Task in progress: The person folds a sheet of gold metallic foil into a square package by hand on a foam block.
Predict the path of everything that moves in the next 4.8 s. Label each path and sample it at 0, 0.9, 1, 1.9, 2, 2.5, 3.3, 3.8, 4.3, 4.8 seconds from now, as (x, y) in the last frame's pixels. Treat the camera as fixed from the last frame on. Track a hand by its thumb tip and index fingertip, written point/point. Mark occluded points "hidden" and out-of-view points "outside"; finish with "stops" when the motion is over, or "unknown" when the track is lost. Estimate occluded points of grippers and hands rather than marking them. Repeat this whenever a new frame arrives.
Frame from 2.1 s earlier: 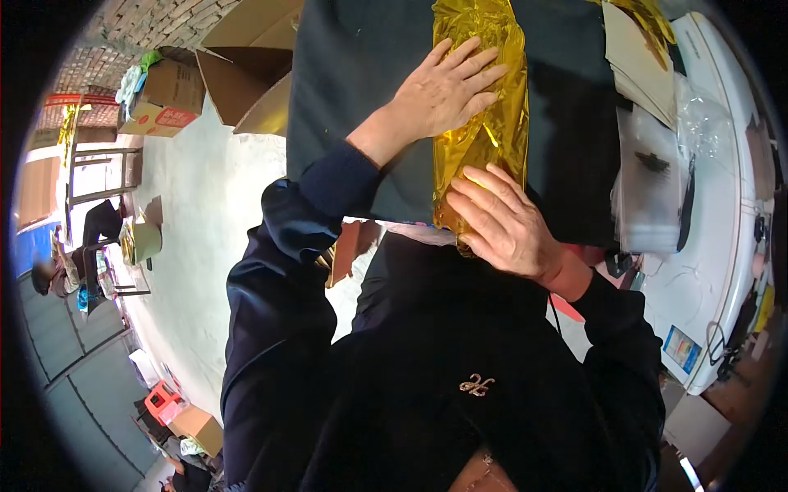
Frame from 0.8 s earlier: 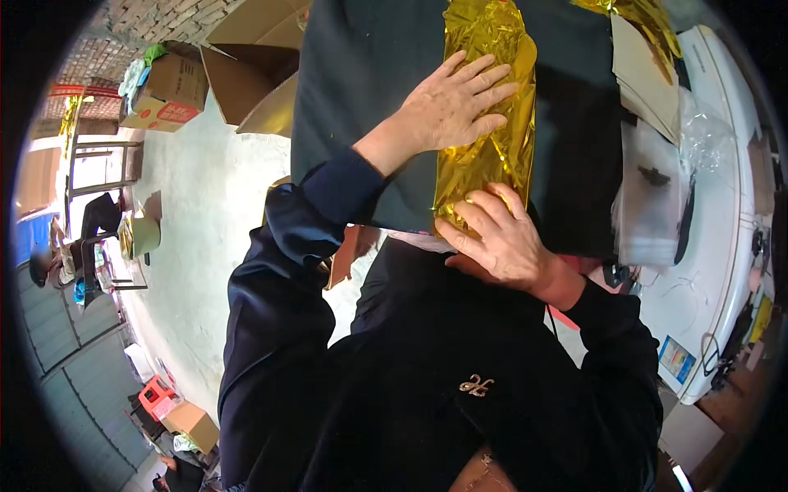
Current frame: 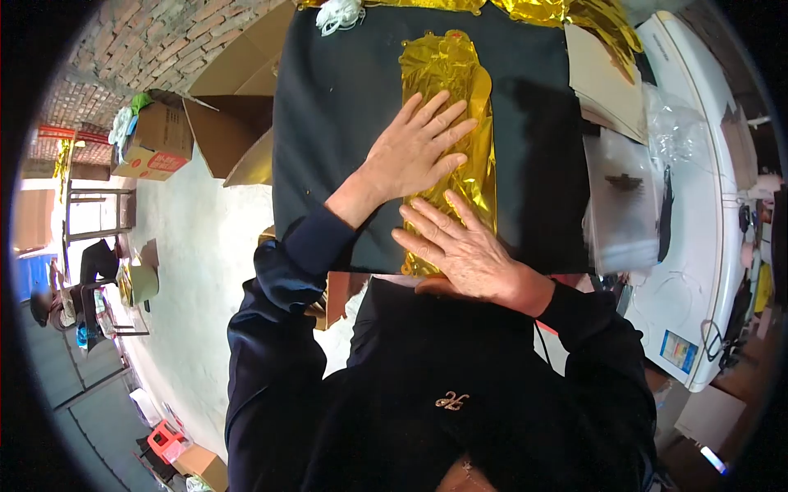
gold foil sheet: (449, 166) (451, 162) (450, 161) (450, 173) (452, 173) (452, 171) (452, 210) stops
right hand: (414, 290)/(397, 232) (476, 173)/(487, 121) (477, 166)/(487, 115) (489, 284)/(478, 229) (484, 270)/(470, 225) (476, 247)/(461, 224) (479, 279)/(463, 263) (476, 238)/(459, 218) (469, 245)/(452, 221) (470, 243)/(453, 220)

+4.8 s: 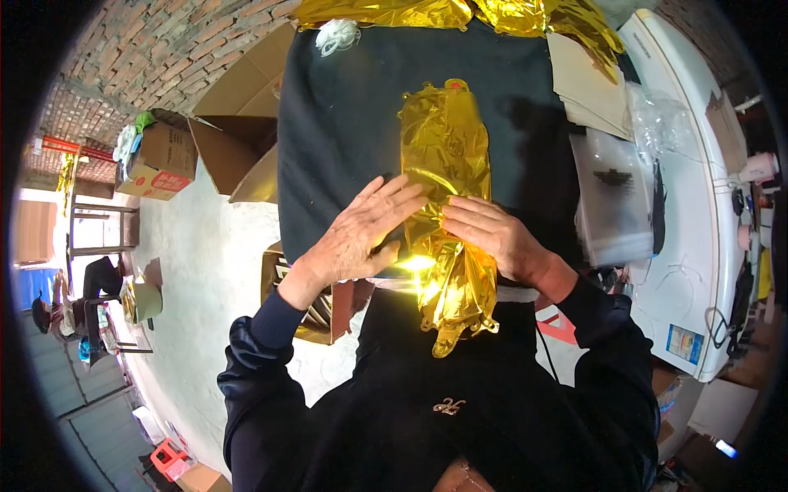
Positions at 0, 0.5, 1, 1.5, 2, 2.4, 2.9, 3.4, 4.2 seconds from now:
gold foil sheet: (448, 215) (447, 216) (447, 213) (462, 134) (457, 123) (450, 123) (447, 123) (444, 127) (443, 131)
left hand: (392, 244)/(425, 199) (402, 243)/(430, 216) (406, 236)/(429, 217) (417, 170)/(411, 165) (408, 179)/(403, 160) (411, 178)/(404, 174) (407, 175)/(402, 173) stops
right hand: (466, 243)/(449, 222) (466, 243)/(450, 223) (464, 238)/(459, 216) (475, 163)/(476, 175) (469, 145)/(474, 159) (465, 143)/(471, 153) (461, 145)/(473, 155) (460, 144)/(467, 155) (492, 178)/(501, 163)

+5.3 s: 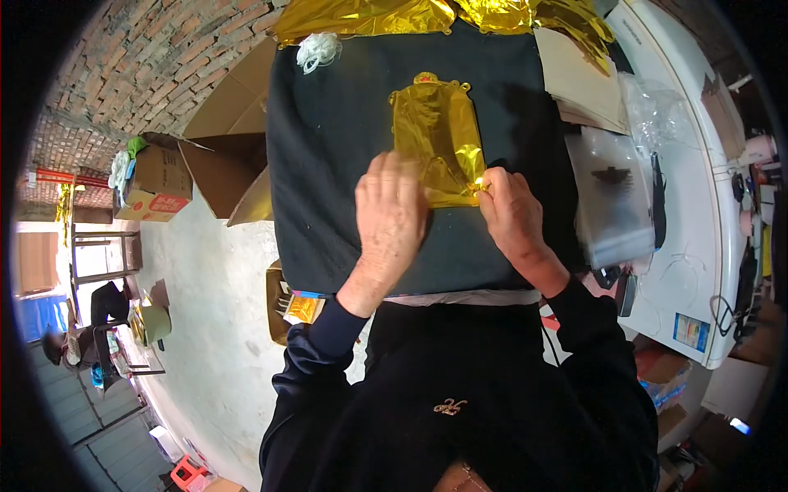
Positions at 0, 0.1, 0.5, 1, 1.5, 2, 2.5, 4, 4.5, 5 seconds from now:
gold foil sheet: (437, 145) (436, 145) (436, 143) (435, 138) (434, 141) (434, 144) (448, 161) (439, 170) (424, 153) (420, 163)
left hand: (423, 190)/(413, 158) (460, 199)/(447, 151) (478, 198)/(466, 158) (473, 198)/(465, 159) (474, 200)/(466, 160) (475, 198)/(467, 159) (463, 214)/(471, 176) (440, 134)/(430, 130) (421, 125)/(421, 119) (414, 136)/(416, 122)
right hand: (480, 194)/(488, 183) (482, 195)/(488, 185) (482, 196)/(487, 189) (461, 200)/(464, 148) (435, 140)/(426, 97) (400, 130)/(377, 103) (438, 120)/(430, 106) (449, 121)/(438, 111) (479, 119)/(498, 102) (449, 146)/(448, 141)

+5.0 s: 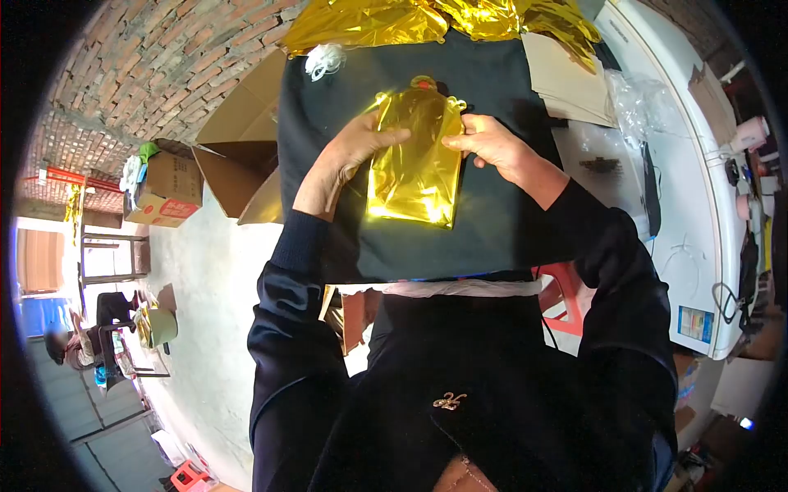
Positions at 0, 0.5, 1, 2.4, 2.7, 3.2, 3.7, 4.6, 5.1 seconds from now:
gold foil sheet: (416, 156) (417, 124) (442, 241) (431, 181) stops
left hand: (410, 132)/(412, 121) (397, 121)/(398, 115) (411, 264)/(424, 256) (415, 223)/(403, 212) (413, 218)/(398, 209) (399, 204)/(390, 207) (406, 203)/(392, 182) (463, 228)/(449, 171) (457, 217)/(454, 165)
right hand: (441, 139)/(442, 137) (441, 107)/(434, 99) (485, 254)/(479, 245) (473, 213)/(473, 209) (467, 200)/(475, 207) (465, 198)/(475, 202) (461, 200)/(472, 201) (467, 197)/(474, 202) (467, 195)/(474, 202)

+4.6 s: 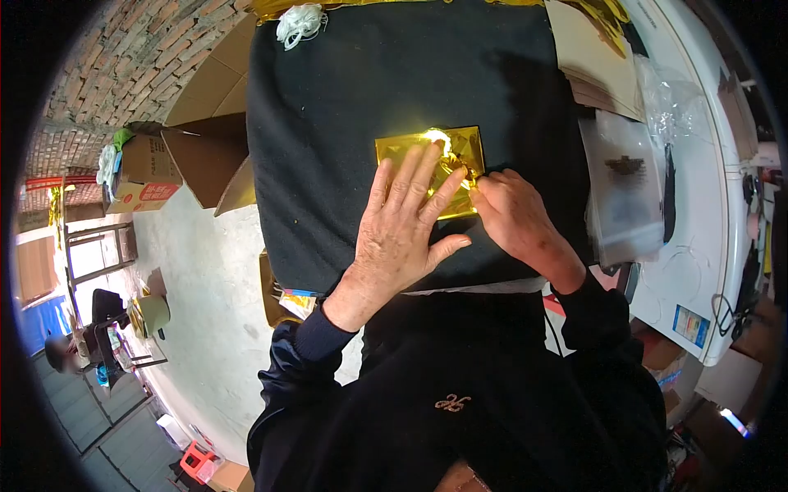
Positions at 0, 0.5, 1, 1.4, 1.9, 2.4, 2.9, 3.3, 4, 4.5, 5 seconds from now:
left hand: (474, 243)/(461, 170) (466, 224)/(466, 161) (467, 223)/(469, 163) (466, 217)/(463, 160) stops
right hand: (477, 197)/(485, 202) (477, 195)/(485, 203) (479, 196)/(497, 206) (480, 191)/(494, 200) (482, 198)/(488, 178) (478, 189)/(484, 174) (478, 190)/(479, 176) (474, 177)/(481, 180) (427, 235)/(439, 158) (424, 234)/(444, 150) (419, 227)/(430, 160)

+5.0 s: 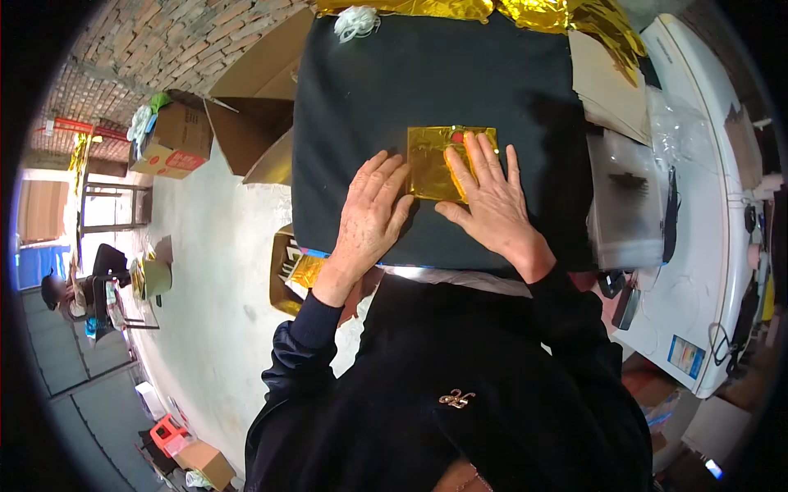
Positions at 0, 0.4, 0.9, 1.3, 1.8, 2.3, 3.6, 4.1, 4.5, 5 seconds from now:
left hand: (408, 199)/(406, 165) (411, 184)/(404, 164) (421, 162)/(413, 150) (450, 141)/(450, 129) (447, 148)/(448, 135) (451, 131)/(449, 128) (454, 138)/(456, 136) (456, 146)/(448, 137) (456, 142)/(450, 134) (466, 148)/(467, 133)

